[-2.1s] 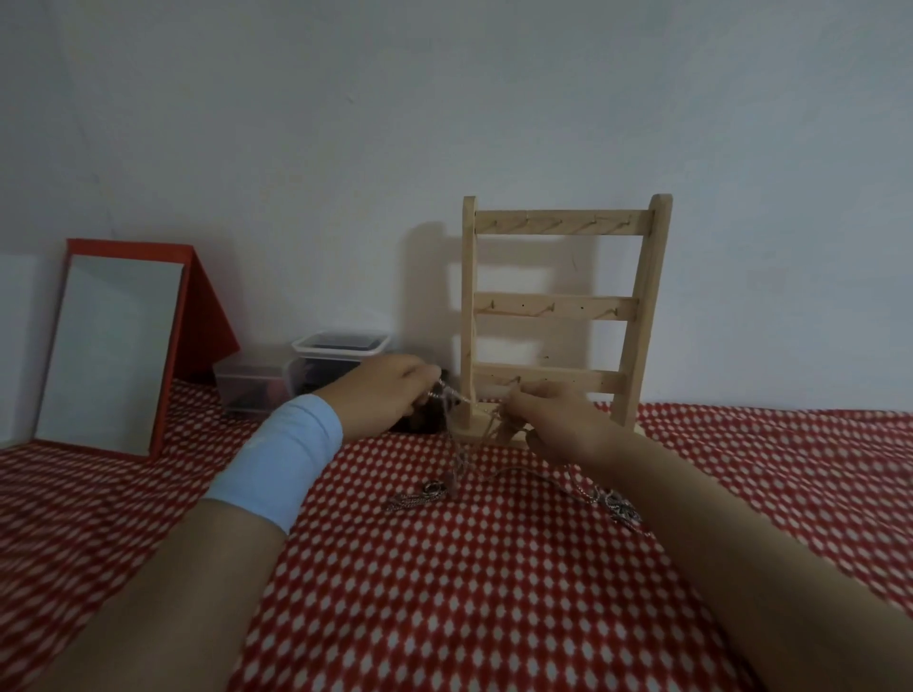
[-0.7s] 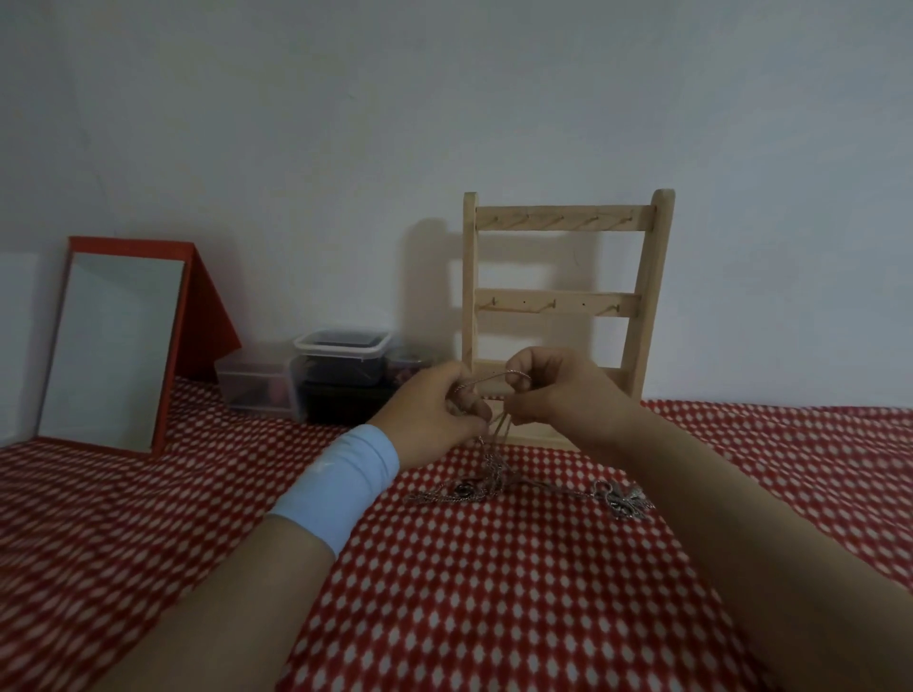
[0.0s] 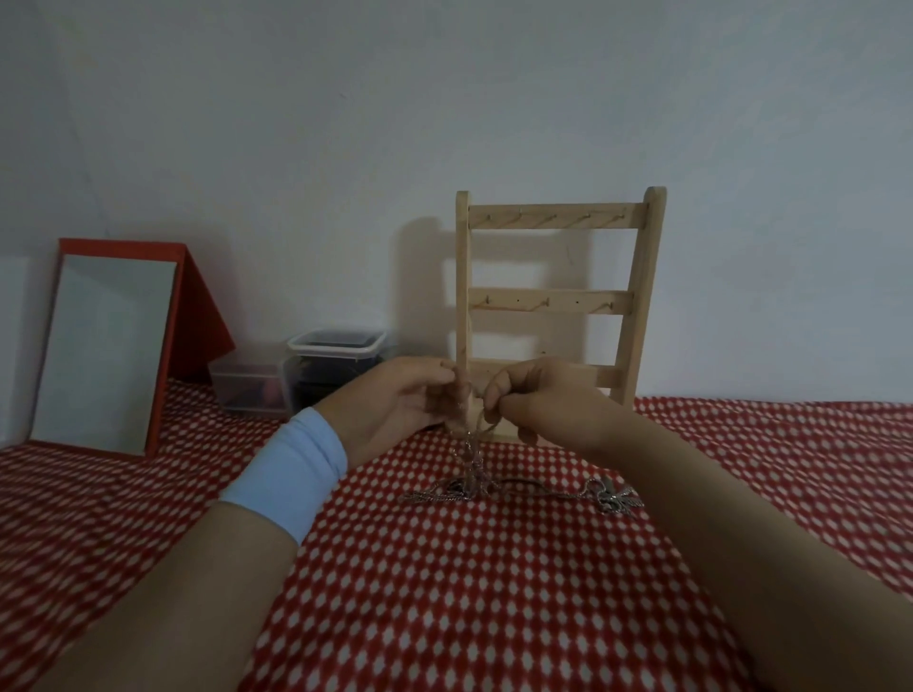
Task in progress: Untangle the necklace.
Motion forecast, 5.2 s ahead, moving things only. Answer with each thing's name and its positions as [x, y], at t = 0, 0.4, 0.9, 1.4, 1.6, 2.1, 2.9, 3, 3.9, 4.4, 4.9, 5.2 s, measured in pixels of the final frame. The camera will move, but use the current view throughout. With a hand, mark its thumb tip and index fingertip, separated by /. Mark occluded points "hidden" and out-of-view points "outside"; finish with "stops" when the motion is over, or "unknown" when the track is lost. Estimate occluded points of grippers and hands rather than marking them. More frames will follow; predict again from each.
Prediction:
thin silver necklace with leaf pendant: [549, 489] [552, 489] [551, 487] [544, 485] [555, 494] [587, 496] [563, 480] [557, 463] [574, 470] [554, 478] stops
chunky silver chain necklace: [461, 484] [462, 481] [451, 481] [450, 477] [458, 485] [440, 476] [430, 463] [397, 457] [376, 463] [410, 475] [440, 464] [441, 455]
left hand: [462, 383]/[474, 385] [473, 416]/[479, 386] [459, 401]/[451, 401] [435, 388]/[447, 385] [479, 455]/[470, 423] [400, 421]/[397, 438] [419, 469]/[432, 452] [381, 451]/[394, 444] [427, 436]/[422, 460] [466, 446]/[469, 424] [466, 432]/[461, 431] [465, 408]/[465, 420]
right hand: [498, 409]/[485, 413] [491, 382]/[491, 389] [474, 398]/[460, 407] [502, 369]/[502, 386] [491, 397]/[487, 408] [497, 486]/[487, 474] [510, 427]/[523, 447] [509, 425]/[526, 442] [536, 388]/[547, 404] [474, 415]/[471, 431] [491, 389]/[504, 428] [486, 403]/[484, 418]

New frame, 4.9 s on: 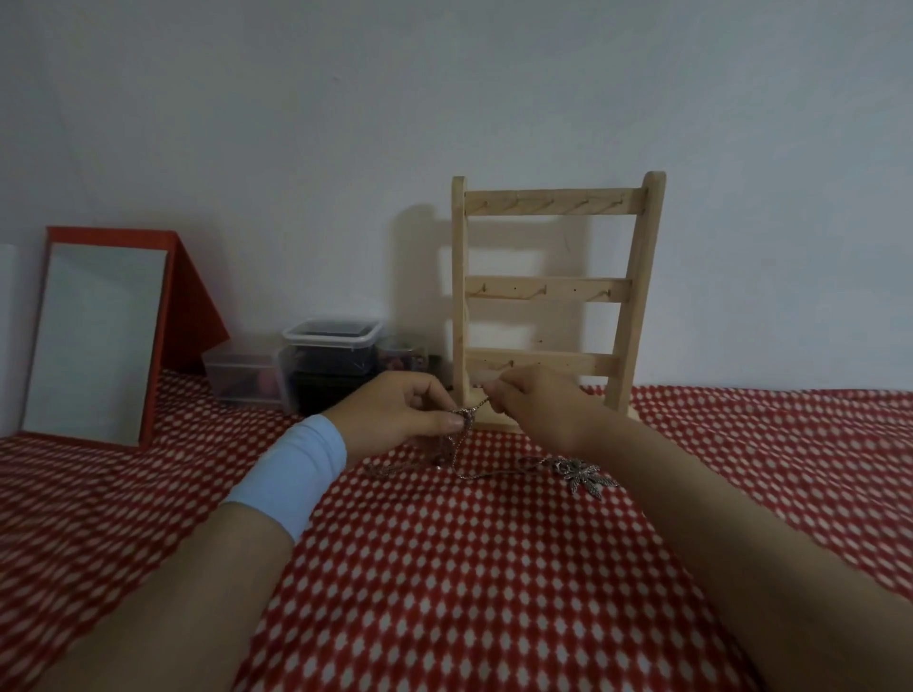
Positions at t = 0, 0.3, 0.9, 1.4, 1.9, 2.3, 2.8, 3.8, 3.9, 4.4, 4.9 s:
chunky silver chain necklace: [437, 452] [437, 444] [421, 446] [421, 475] [417, 456] [414, 469] [435, 467] stops
left hand: [463, 421]/[458, 420] [462, 396]/[462, 409] [450, 397]/[452, 409] [480, 416]/[487, 421] [442, 399]/[460, 417] [457, 438]/[465, 444] [461, 412]/[457, 426] [466, 396]/[475, 410] [461, 389]/[474, 406] [466, 397]/[472, 402] [461, 390]/[468, 394]
right hand: [488, 377]/[501, 417] [482, 392]/[480, 407] [483, 388]/[485, 403] [490, 360]/[479, 381] [511, 388]/[507, 401] [475, 401]/[475, 422] [475, 402]/[474, 423] [485, 389]/[475, 399] [484, 389]/[475, 398] [475, 394]/[473, 395] [480, 387]/[474, 396]

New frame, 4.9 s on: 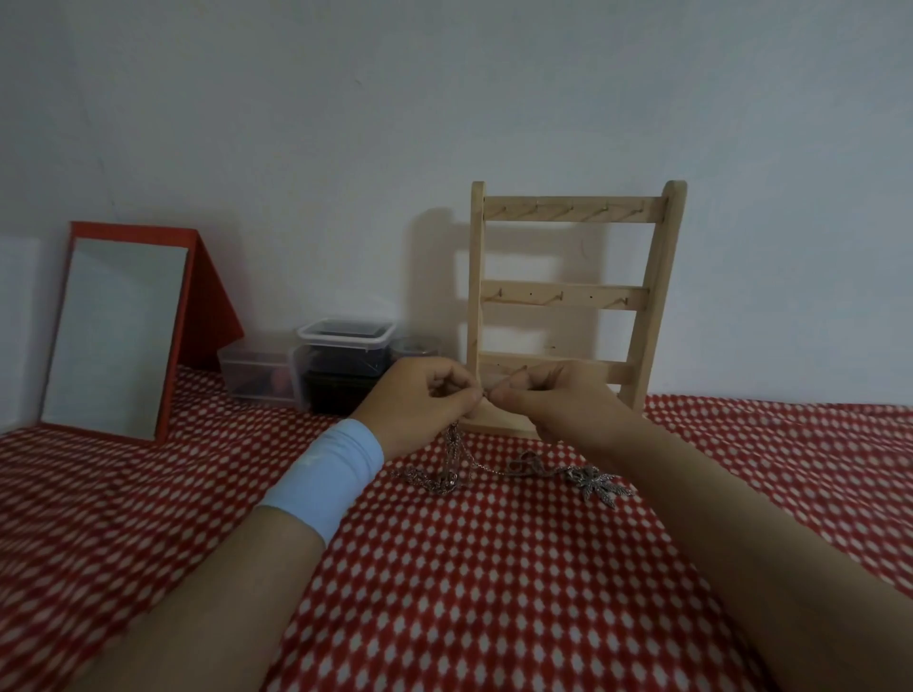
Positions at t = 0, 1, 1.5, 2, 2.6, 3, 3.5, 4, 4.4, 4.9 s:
thin silver necklace with leaf pendant: [549, 469] [552, 470] [553, 469] [554, 471] [584, 487] [572, 509] [577, 484] [566, 521] [574, 492] [572, 487]
chunky silver chain necklace: [445, 468] [455, 471] [458, 478] [458, 478] [438, 484] [468, 460] [419, 478] [405, 489] [442, 471] [446, 472]
left hand: [476, 394]/[483, 398] [491, 395]/[491, 386] [491, 402]/[496, 388] [486, 412]/[493, 400] [495, 480]/[511, 484] [491, 481]/[492, 450] [439, 468]/[429, 474] [457, 476]/[452, 472] [487, 426]/[489, 448] [487, 431]/[477, 450]
right hand: [495, 392]/[489, 401] [501, 389]/[488, 398] [497, 396]/[499, 415] [501, 406]/[492, 419] [510, 457]/[532, 491] [493, 466]/[487, 464] [527, 403]/[523, 411] [468, 474]/[451, 462] [496, 398]/[485, 409] [487, 422]/[485, 431]

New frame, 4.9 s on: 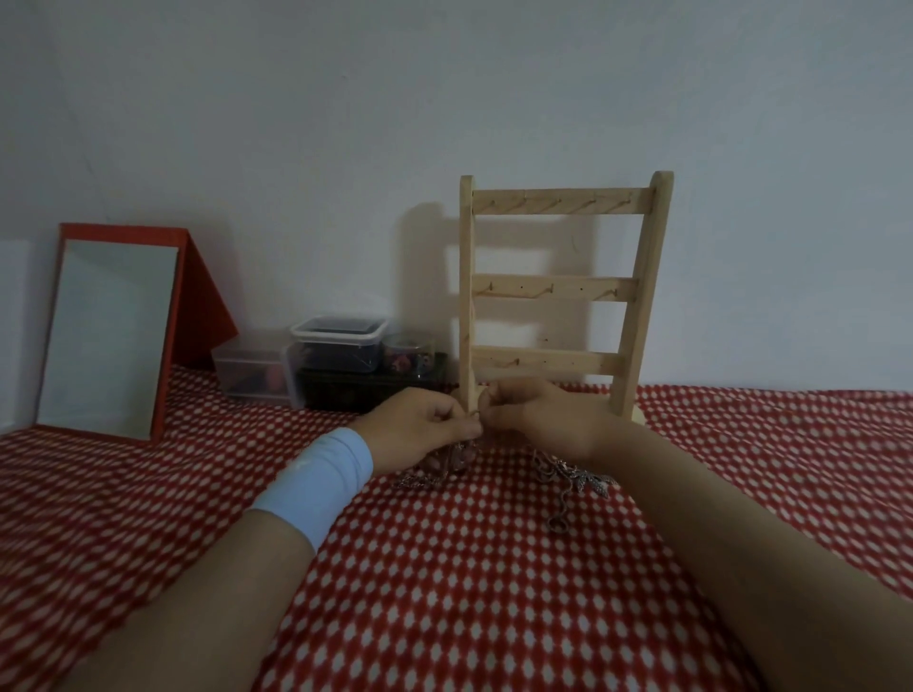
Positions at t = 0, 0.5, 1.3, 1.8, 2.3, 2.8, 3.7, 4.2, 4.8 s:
thin silver necklace with leaf pendant: [564, 478] [568, 482] [565, 477] [565, 473] [570, 484] [563, 502] [563, 474] [561, 469] [567, 474]
chunky silver chain necklace: [439, 465] [440, 467] [448, 467] [438, 446] [440, 464] [435, 472] [454, 463] [429, 463] [429, 463]
left hand: [479, 425]/[470, 444] [473, 427]/[479, 433] [484, 428]/[477, 450] [459, 378]/[454, 385] [445, 439]/[460, 437] [463, 447]/[466, 442] [491, 409]/[487, 406] [446, 413]/[466, 398] [491, 425]/[496, 404]
right hand: [479, 415]/[477, 424] [480, 414]/[469, 431] [482, 418]/[483, 430] [487, 397]/[483, 394] [503, 439]/[511, 454] [480, 454]/[475, 457] [485, 392]/[482, 407] [499, 388]/[483, 402] [498, 411]/[498, 404]

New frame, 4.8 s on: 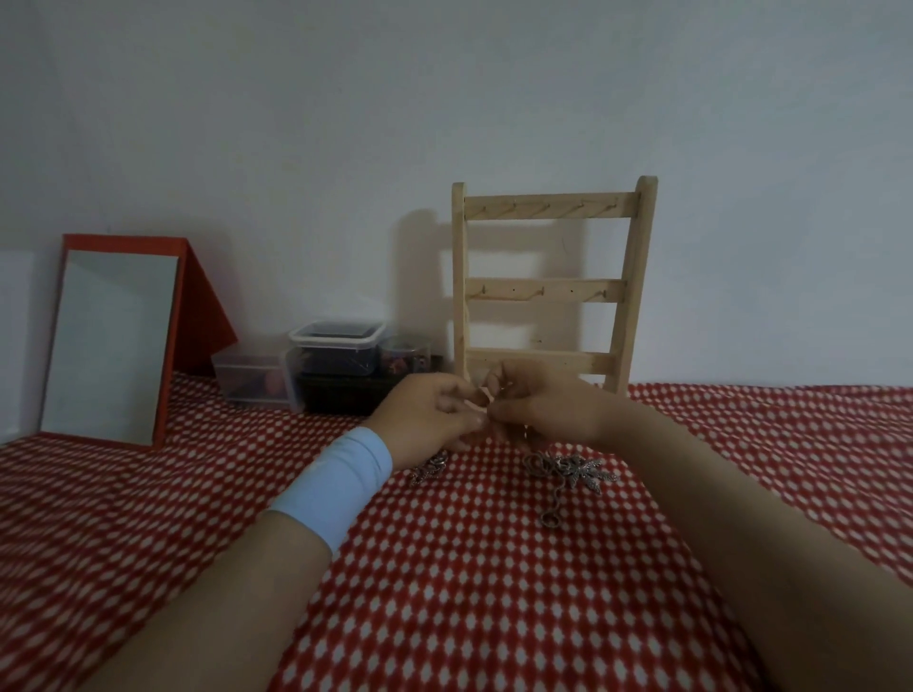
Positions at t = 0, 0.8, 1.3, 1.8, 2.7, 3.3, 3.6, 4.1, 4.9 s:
thin silver necklace with leaf pendant: [559, 471] [516, 469] [508, 475] [535, 461] [535, 458] [537, 458] [544, 459] [543, 466] [510, 521]
left hand: [485, 424]/[490, 403] [476, 406]/[483, 410] [445, 367]/[462, 388] [450, 373]/[462, 363] [471, 381]/[479, 369] [473, 382]/[481, 365] [481, 388]/[484, 364] [474, 407]/[474, 416] [535, 488]/[520, 481]
right hand: [491, 411]/[492, 404] [524, 525]/[515, 516] [519, 540]/[503, 535] [501, 387]/[478, 387] [485, 360]/[479, 393] [484, 376]/[483, 396] [485, 374]/[488, 396] [514, 360]/[496, 371] [558, 485]/[568, 453]

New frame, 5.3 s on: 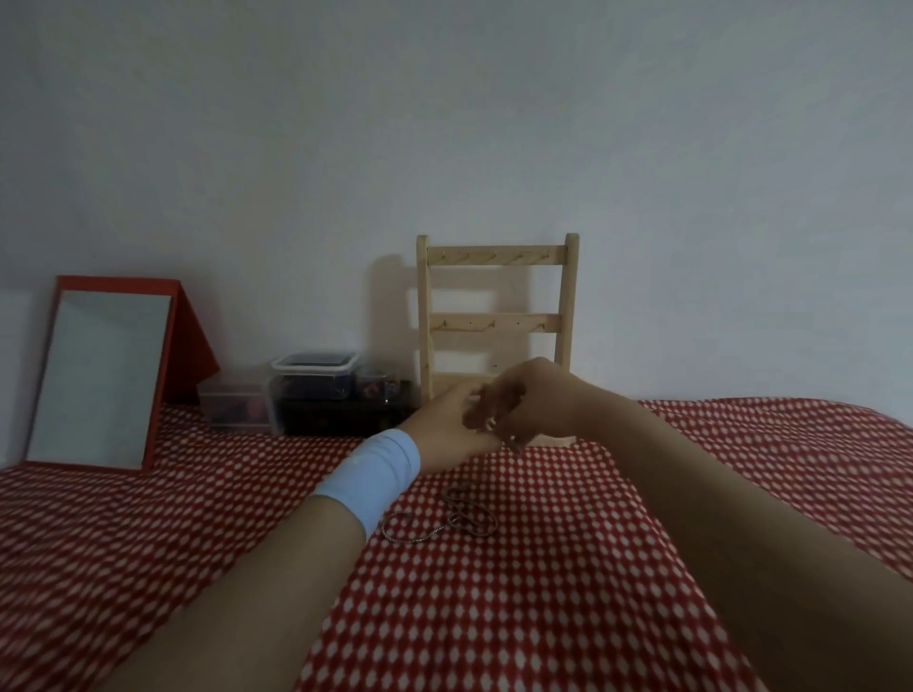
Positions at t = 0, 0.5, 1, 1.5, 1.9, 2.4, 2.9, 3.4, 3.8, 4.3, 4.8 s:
thin silver necklace with leaf pendant: [459, 499] [464, 484] [450, 471] [492, 462] [468, 473] [477, 431] [471, 424] [491, 481] [503, 474] [488, 474] [488, 477]
left hand: [510, 442]/[506, 395] [481, 410]/[487, 406] [470, 396]/[467, 401] [491, 378]/[487, 386] [492, 415]/[505, 428] [433, 421]/[430, 432] [442, 416]/[454, 424] [426, 429]/[441, 446] [395, 436]/[411, 429] [418, 432]/[422, 424] [393, 414]/[427, 390]
right hand: [498, 435]/[481, 413] [520, 397]/[493, 380] [523, 374]/[484, 365] [509, 378]/[483, 360] [518, 377]/[491, 379] [535, 438]/[545, 437] [482, 416]/[478, 439] [433, 435]/[417, 430] [432, 413]/[438, 427] [425, 420]/[432, 442] [443, 413]/[446, 432]

